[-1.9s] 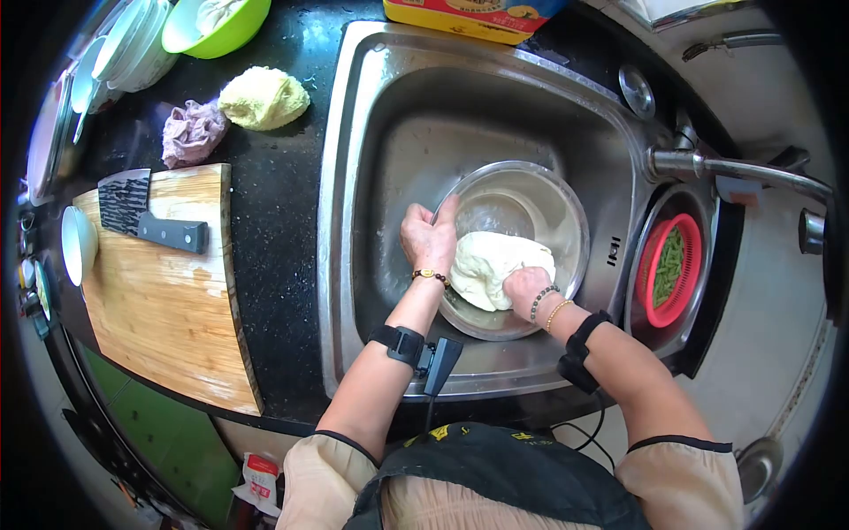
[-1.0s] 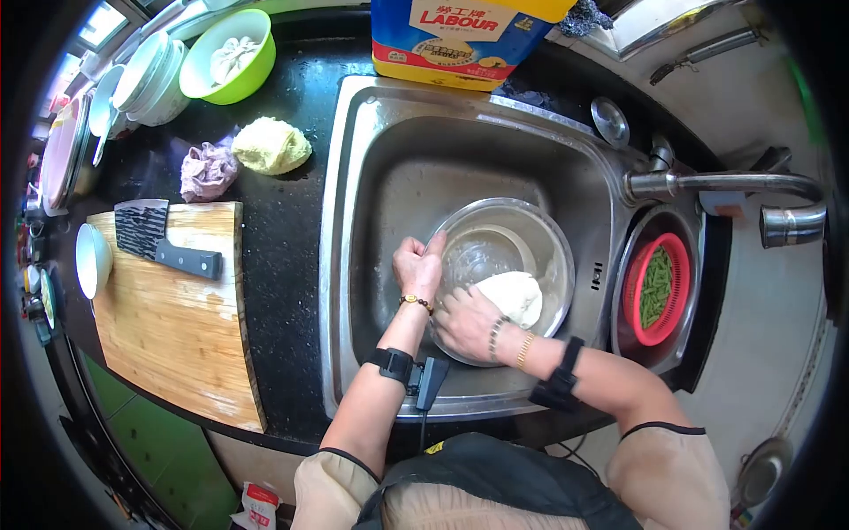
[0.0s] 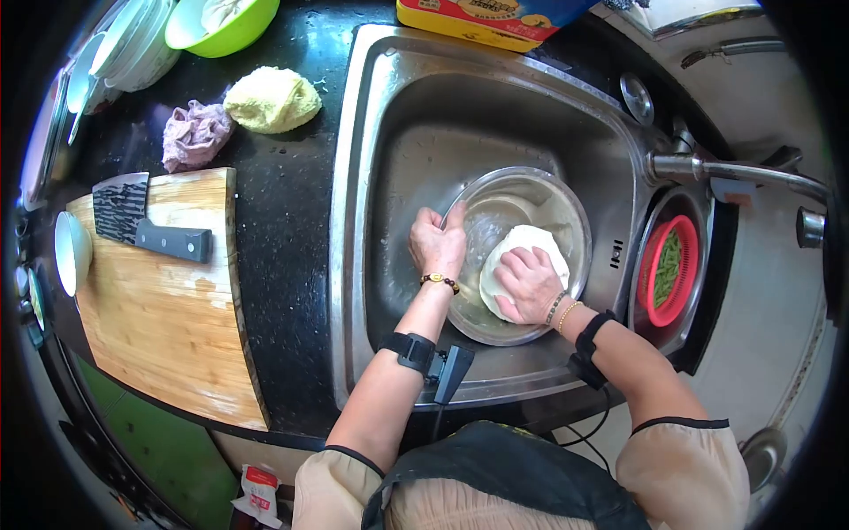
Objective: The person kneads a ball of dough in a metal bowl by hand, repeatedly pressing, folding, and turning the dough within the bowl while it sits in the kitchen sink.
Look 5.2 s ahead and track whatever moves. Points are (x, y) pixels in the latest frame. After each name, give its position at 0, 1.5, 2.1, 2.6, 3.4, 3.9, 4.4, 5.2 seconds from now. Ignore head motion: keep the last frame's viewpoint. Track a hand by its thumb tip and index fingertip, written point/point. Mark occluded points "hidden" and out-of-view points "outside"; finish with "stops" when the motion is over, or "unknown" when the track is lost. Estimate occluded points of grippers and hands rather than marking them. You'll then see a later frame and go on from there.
white dough ball: (524, 270) (514, 246) (563, 286) (536, 286) (523, 263) (519, 250) (515, 252) (508, 292)
right hand: (502, 297)/(503, 273) (467, 247)/(475, 220) (551, 336)/(568, 314) (518, 306)/(524, 287) (506, 286)/(512, 269) (489, 253)/(499, 241) (479, 239)/(487, 217) (527, 296)/(551, 304)

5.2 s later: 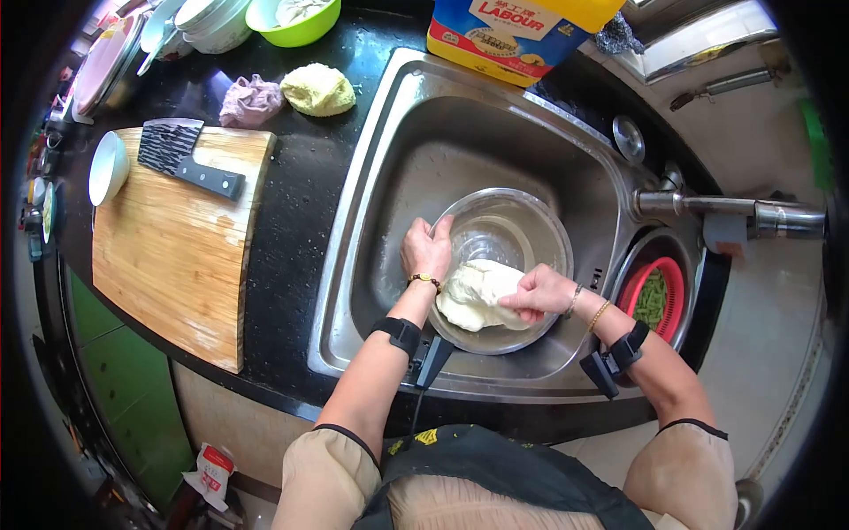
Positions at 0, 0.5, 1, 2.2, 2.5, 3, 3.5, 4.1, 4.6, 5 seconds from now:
white dough ball: (486, 294) (481, 288) (488, 288) (495, 285) (518, 294) (507, 289) (503, 286) (500, 271) (495, 259) (493, 262)
right hand: (502, 300)/(524, 312) (476, 324)/(496, 320) (490, 309)/(488, 311) (435, 291)/(441, 279) (480, 334)/(496, 323) (510, 300)/(507, 272) (487, 307)/(484, 281) (470, 272)/(476, 258) (453, 238)/(463, 230) (519, 252)/(541, 236)

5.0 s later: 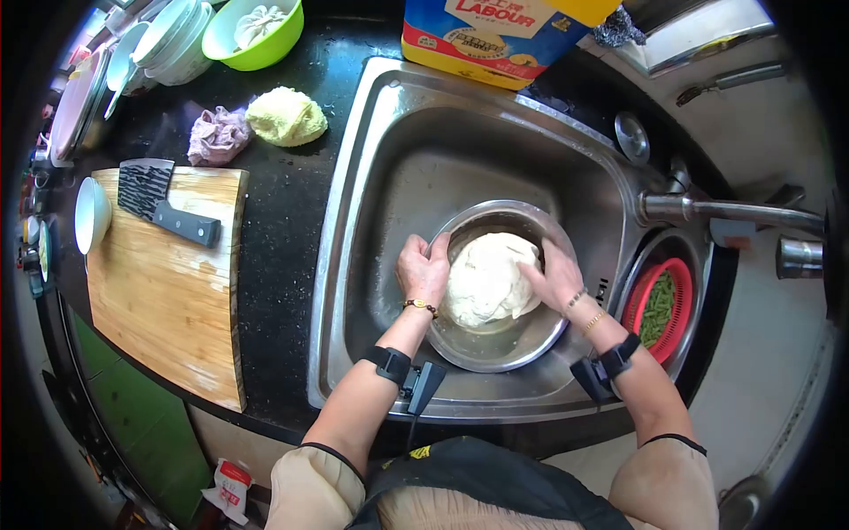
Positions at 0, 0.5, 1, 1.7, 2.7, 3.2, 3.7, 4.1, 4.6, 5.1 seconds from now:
white dough ball: (492, 278) (484, 282) (482, 293) (489, 292) (485, 301) (513, 313) (510, 311) (499, 299) (494, 284) (491, 274)
right hand: (519, 267)/(543, 246) (493, 318)/(528, 301) (466, 345)/(480, 329) (470, 331)/(471, 329) (436, 291)/(443, 278) (505, 315)/(513, 308) (512, 335)/(501, 311) (479, 320)/(475, 299) (458, 289)/(465, 277) (444, 247)/(453, 249)

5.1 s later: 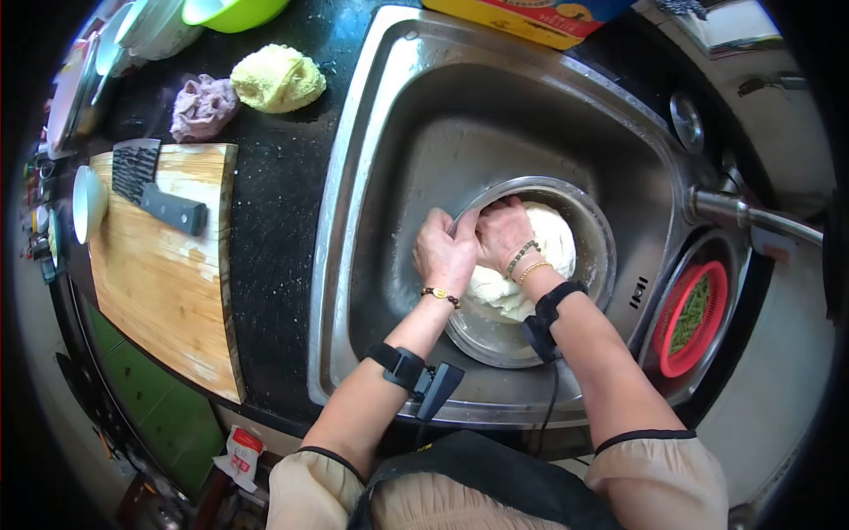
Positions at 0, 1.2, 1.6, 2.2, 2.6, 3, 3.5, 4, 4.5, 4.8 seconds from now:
white dough ball: (520, 261) (522, 293) (508, 293) (512, 278) (509, 272) (504, 278) (508, 282) (534, 275) (523, 255) (524, 257)
left hand: (474, 212)/(451, 235) (474, 212)/(452, 231) (476, 212)/(455, 226) (475, 210)/(448, 239) (475, 210)/(450, 240) (475, 210)/(450, 234) (476, 206)/(458, 233) (466, 202)/(453, 230) (460, 201)/(453, 228) (458, 201)/(450, 228)
right hand: (469, 228)/(479, 229) (532, 347)/(562, 324) (499, 340)/(520, 319) (484, 314)/(503, 293) (467, 297)/(483, 288) (468, 303)/(480, 291) (489, 254)/(515, 223) (539, 240)/(577, 228) (505, 206)/(509, 194) (495, 206)/(510, 198)

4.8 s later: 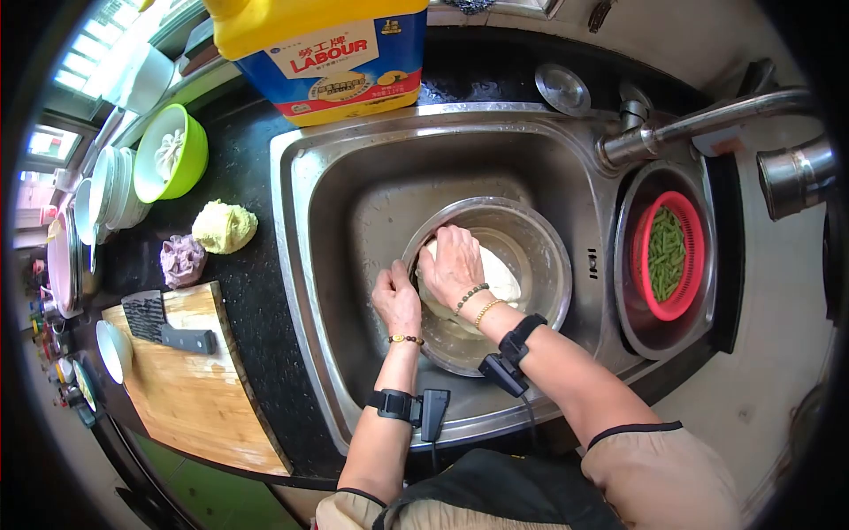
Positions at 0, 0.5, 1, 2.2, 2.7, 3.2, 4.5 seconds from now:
white dough ball: (470, 281) (489, 324) (501, 331) (476, 304) (473, 288) (479, 294) (457, 298)
right hand: (426, 251)/(438, 238) (491, 341)/(499, 320) (515, 357)/(523, 340) (452, 295)/(457, 291) (432, 261)/(437, 252) (424, 286)/(440, 273) (435, 317)/(433, 290)

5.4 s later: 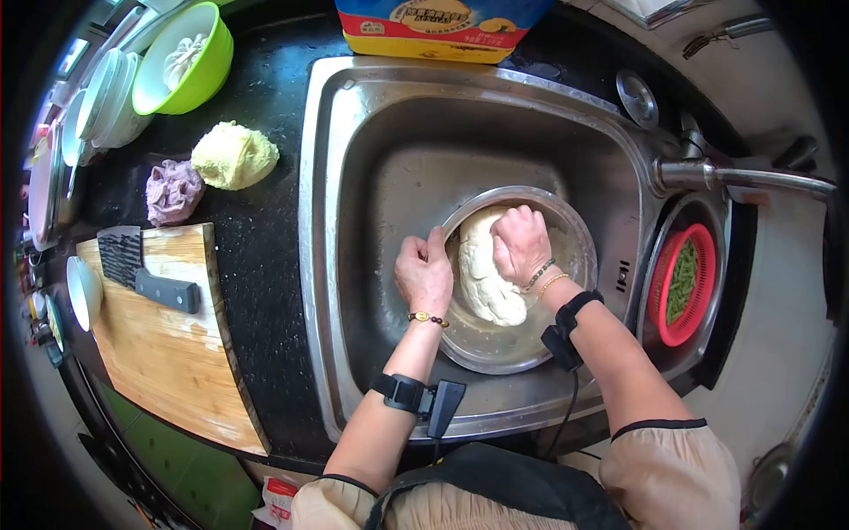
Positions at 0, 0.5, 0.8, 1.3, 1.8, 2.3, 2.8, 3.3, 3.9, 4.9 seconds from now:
white dough ball: (494, 265) (496, 269) (497, 291) (520, 326) (514, 317) (511, 305) (509, 309) (526, 304) (517, 313) (502, 297)
round metal mixing bowl: (513, 280) (512, 284) (511, 287) (507, 289) (501, 291) (507, 287) (510, 286) (514, 284) (509, 286) (501, 283)
right hand: (499, 244)/(499, 236) (475, 233)/(497, 214) (479, 279)/(496, 244) (539, 358)/(559, 336) (523, 360)/(534, 346) (515, 330)/(515, 324) (526, 337)/(527, 339) (453, 324)/(464, 307) (509, 334)/(520, 328) (469, 289)/(477, 279)

